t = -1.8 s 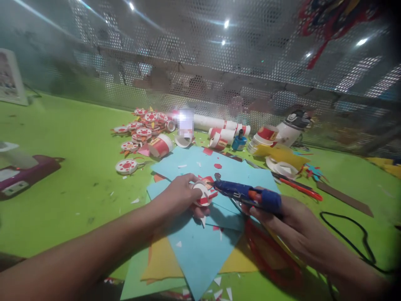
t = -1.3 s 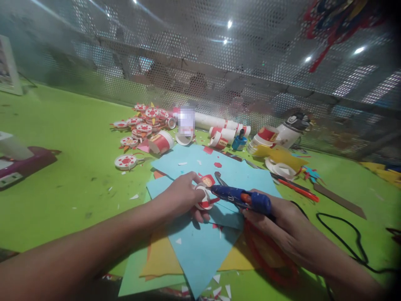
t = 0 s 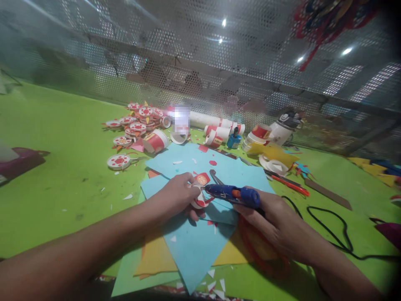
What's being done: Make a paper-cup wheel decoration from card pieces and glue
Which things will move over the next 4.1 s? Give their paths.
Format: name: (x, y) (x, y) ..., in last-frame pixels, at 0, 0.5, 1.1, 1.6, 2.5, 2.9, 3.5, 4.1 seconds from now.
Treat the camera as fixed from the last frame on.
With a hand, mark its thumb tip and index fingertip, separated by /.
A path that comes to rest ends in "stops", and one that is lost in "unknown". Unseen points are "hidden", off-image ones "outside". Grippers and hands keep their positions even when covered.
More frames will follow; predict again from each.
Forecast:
blue hot glue gun: (236, 195) (237, 194) (237, 197) (235, 196) (255, 175) (241, 178) (235, 172) (235, 172)
white and red paper-cup wheel: (200, 196) (200, 195) (199, 195) (200, 195) (198, 191) (199, 185) (194, 173) (202, 192)
left hand: (201, 195)/(201, 192) (201, 195)/(201, 192) (201, 195)/(202, 189) (201, 195)/(201, 190) (202, 193)/(204, 185) (203, 185)/(207, 180) (197, 177)/(202, 167) (212, 199)/(216, 190)
right hand: (238, 204)/(239, 211) (240, 204)/(237, 205) (241, 205)/(246, 216) (238, 205)/(244, 215) (250, 182)/(251, 179) (249, 187)/(242, 176) (230, 189)/(226, 195) (206, 203)/(212, 208)

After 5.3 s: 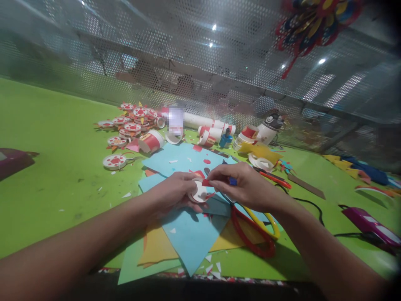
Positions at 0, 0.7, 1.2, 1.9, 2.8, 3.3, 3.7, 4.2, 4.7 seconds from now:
white and red paper-cup wheel: (199, 191) (193, 180) (194, 179) (202, 197) (201, 199) stops
small red card strip: (206, 182) (219, 183) (216, 183) (210, 188) (208, 192) stops
left hand: (201, 194)/(210, 192) (200, 182)/(204, 177) (198, 179)/(202, 175) (208, 197)/(211, 192) (206, 201)/(211, 197) (207, 202)/(211, 200) (207, 202)/(208, 197) (207, 199)/(209, 195) (206, 197)/(207, 190)
right hand: (212, 184)/(209, 187) (218, 178)/(226, 188) (219, 182)/(223, 188) (213, 185)/(219, 191) (214, 192)/(218, 196) (216, 193)/(220, 199) (216, 194)/(219, 200) (213, 193)/(217, 198) (211, 191)/(214, 198)

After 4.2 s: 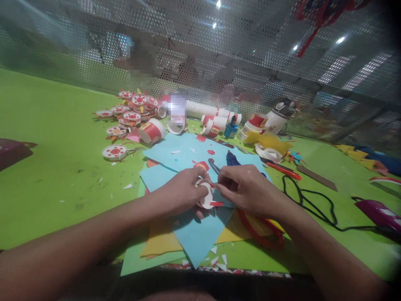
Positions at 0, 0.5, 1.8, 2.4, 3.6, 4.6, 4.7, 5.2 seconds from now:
blue hot glue gun: (232, 161) (232, 161) (232, 161) (232, 161) (232, 161) (232, 161) (241, 170) (246, 163)
white and red paper-cup wheel: (204, 193) (204, 193) (200, 183) (204, 186) (198, 172) stops
small red card strip: (212, 186) (212, 184) (211, 174) (211, 178) (222, 187) stops
left hand: (212, 190)/(214, 187) (211, 189)/(212, 182) (205, 181)/(208, 169) (211, 184)/(211, 175) (205, 174)/(207, 162) (206, 165)/(206, 160) (206, 166)/(206, 161) (204, 173)/(206, 169)
right hand: (218, 185)/(223, 190) (216, 183)/(219, 190) (228, 154)/(234, 173) (227, 162)/(231, 169) (236, 160)/(231, 155) (248, 168)/(244, 164) (249, 172)/(245, 164) (252, 171)/(247, 161)

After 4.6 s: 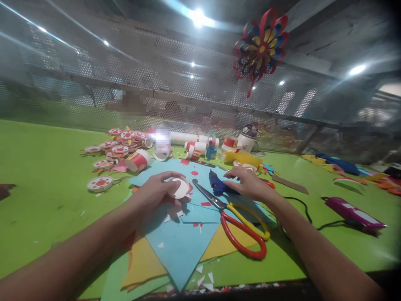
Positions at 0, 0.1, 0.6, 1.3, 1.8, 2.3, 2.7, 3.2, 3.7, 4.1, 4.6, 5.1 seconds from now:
blue hot glue gun: (219, 185) (219, 184) (223, 178) (212, 183) (209, 187) (210, 187) (209, 189) (215, 183) (221, 181) (210, 179) stops
white and red paper-cup wheel: (180, 188) (180, 188) (181, 190) (180, 193) (180, 195) (181, 195) (181, 196) (182, 194) (179, 188) (177, 186) (178, 188) (185, 200)
small red card strip: (206, 204) (206, 204) (206, 204) (206, 204) (206, 204) (206, 204) (206, 204) (206, 204) (206, 204) (205, 204) (205, 206) (205, 185)
left hand: (185, 182)/(186, 179) (185, 183)/(187, 179) (184, 189)/(187, 187) (180, 195)/(187, 191) (181, 196)/(187, 195) (181, 197)/(188, 195) (182, 197)/(189, 198) (181, 197)/(185, 195) (181, 189)/(184, 182) (180, 186)/(183, 179) (179, 191)/(184, 181) (188, 202)/(191, 194)
right hand: (225, 182)/(223, 180) (228, 186)/(225, 180) (231, 185)/(226, 177) (214, 194)/(216, 200) (211, 196)/(215, 203) (211, 196)/(214, 201) (211, 199)/(215, 203) (216, 191)/(220, 194) (223, 187)/(222, 179) (210, 198)/(208, 197) (205, 201)/(210, 209) (209, 188)/(204, 188)

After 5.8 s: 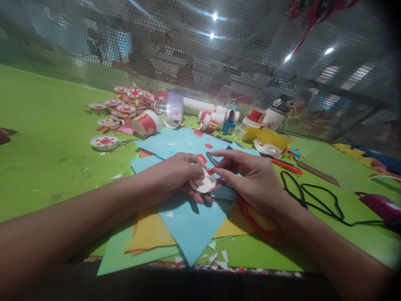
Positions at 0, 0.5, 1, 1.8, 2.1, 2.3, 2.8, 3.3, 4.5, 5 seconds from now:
blue hot glue gun: (231, 152) (231, 152) (231, 152) (231, 152) (231, 152) (231, 152) (231, 152) (231, 152) (231, 152) (236, 161)
white and red paper-cup wheel: (203, 180) (206, 183) (207, 183) (206, 183) (208, 183) (206, 181) (205, 178) (208, 189) (210, 173) (201, 167)
small red card strip: (211, 171) (210, 173) (211, 174) (212, 174) (213, 174) (213, 172) (216, 174) (220, 192) (220, 181) (220, 181)
left hand: (209, 180)/(214, 176) (211, 182)/(214, 172) (212, 184)/(214, 176) (212, 185)/(215, 178) (211, 184)/(214, 177) (210, 181)/(211, 172) (206, 178)/(215, 170) (214, 190)/(220, 170) (215, 172)/(220, 165) (209, 167)/(210, 163)
right hand: (217, 170)/(212, 156) (216, 172)/(209, 161) (219, 172)/(207, 164) (219, 173)/(207, 167) (219, 173)/(207, 163) (219, 175)/(210, 157) (231, 160)/(231, 169) (220, 180)/(216, 179) (237, 157)/(239, 169) (250, 165)/(243, 159)

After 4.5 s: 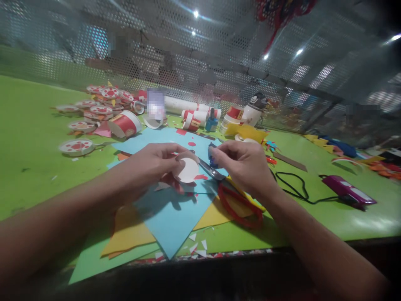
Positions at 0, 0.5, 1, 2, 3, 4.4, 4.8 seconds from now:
blue hot glue gun: (214, 157) (217, 156) (226, 147) (208, 158) (210, 158) (216, 153) (225, 148)
white and red paper-cup wheel: (186, 169) (179, 164) (173, 158) (174, 163) (176, 162) (176, 162) (174, 159)
left hand: (190, 167)/(196, 161) (185, 163)/(188, 160) (180, 159)/(184, 155) (173, 165)/(179, 158) (173, 166)/(179, 159) (175, 164)/(178, 157) (173, 161)/(180, 151)
right hand: (211, 152)/(214, 163) (229, 159)/(223, 154) (231, 155)/(228, 146) (205, 168)/(211, 173) (208, 169)/(216, 176) (214, 162)/(217, 166) (220, 155)/(223, 150)

